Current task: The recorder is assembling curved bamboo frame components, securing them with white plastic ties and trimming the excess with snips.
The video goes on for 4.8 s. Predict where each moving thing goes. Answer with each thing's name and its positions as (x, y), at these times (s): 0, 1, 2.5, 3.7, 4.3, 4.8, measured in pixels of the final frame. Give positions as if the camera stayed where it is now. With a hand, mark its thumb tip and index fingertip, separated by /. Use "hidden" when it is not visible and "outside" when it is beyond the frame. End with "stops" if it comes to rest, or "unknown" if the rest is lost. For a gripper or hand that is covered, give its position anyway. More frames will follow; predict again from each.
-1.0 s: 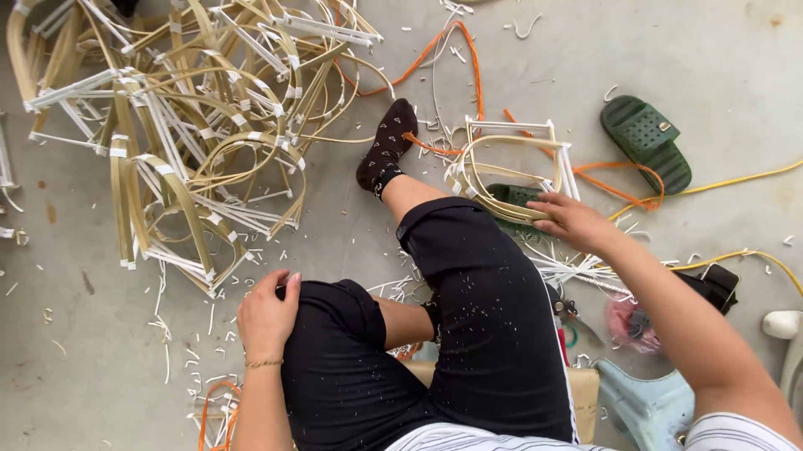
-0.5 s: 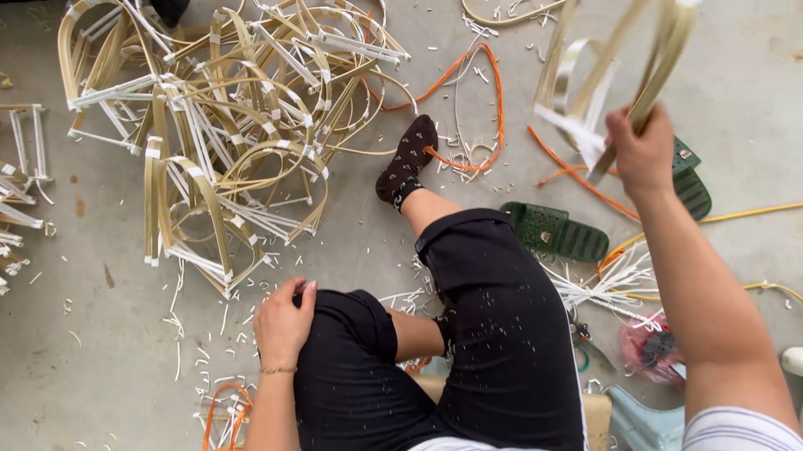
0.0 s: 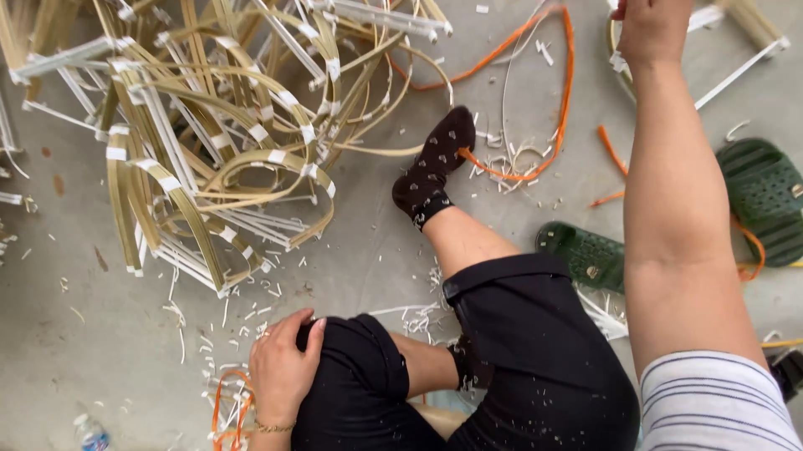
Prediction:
bundle of curved bamboo frames with white crossbars: (737, 118) (712, 134) hidden outside (345, 341) (359, 328)
green-handled scissors: (607, 424) (607, 424) (607, 424) (607, 424) (607, 424) (561, 373)
left hand: (322, 321)/(308, 311) (503, 193)/(505, 180) (308, 354)/(305, 350) outside outside outside

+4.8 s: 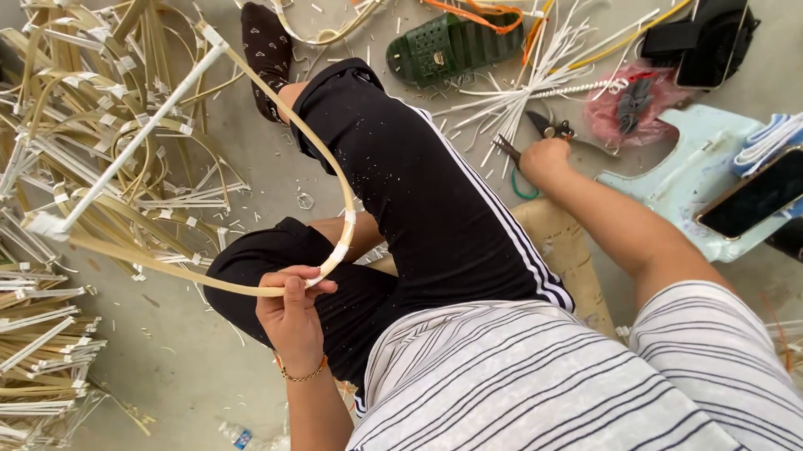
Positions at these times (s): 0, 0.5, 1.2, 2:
bundle of curved bamboo frames with white crossbars: (207, 175) (218, 172) (250, 174) (241, 231)
green-handled scissors: (519, 169) (513, 158) (538, 131) (399, 290)
left hand: (290, 277)/(302, 277) (296, 277)/(305, 280) (320, 272)/(325, 271) (276, 330)/(295, 313)
right hand: (534, 164)/(535, 163) (518, 165)/(518, 163) (536, 144)/(534, 128) (408, 278)/(398, 307)

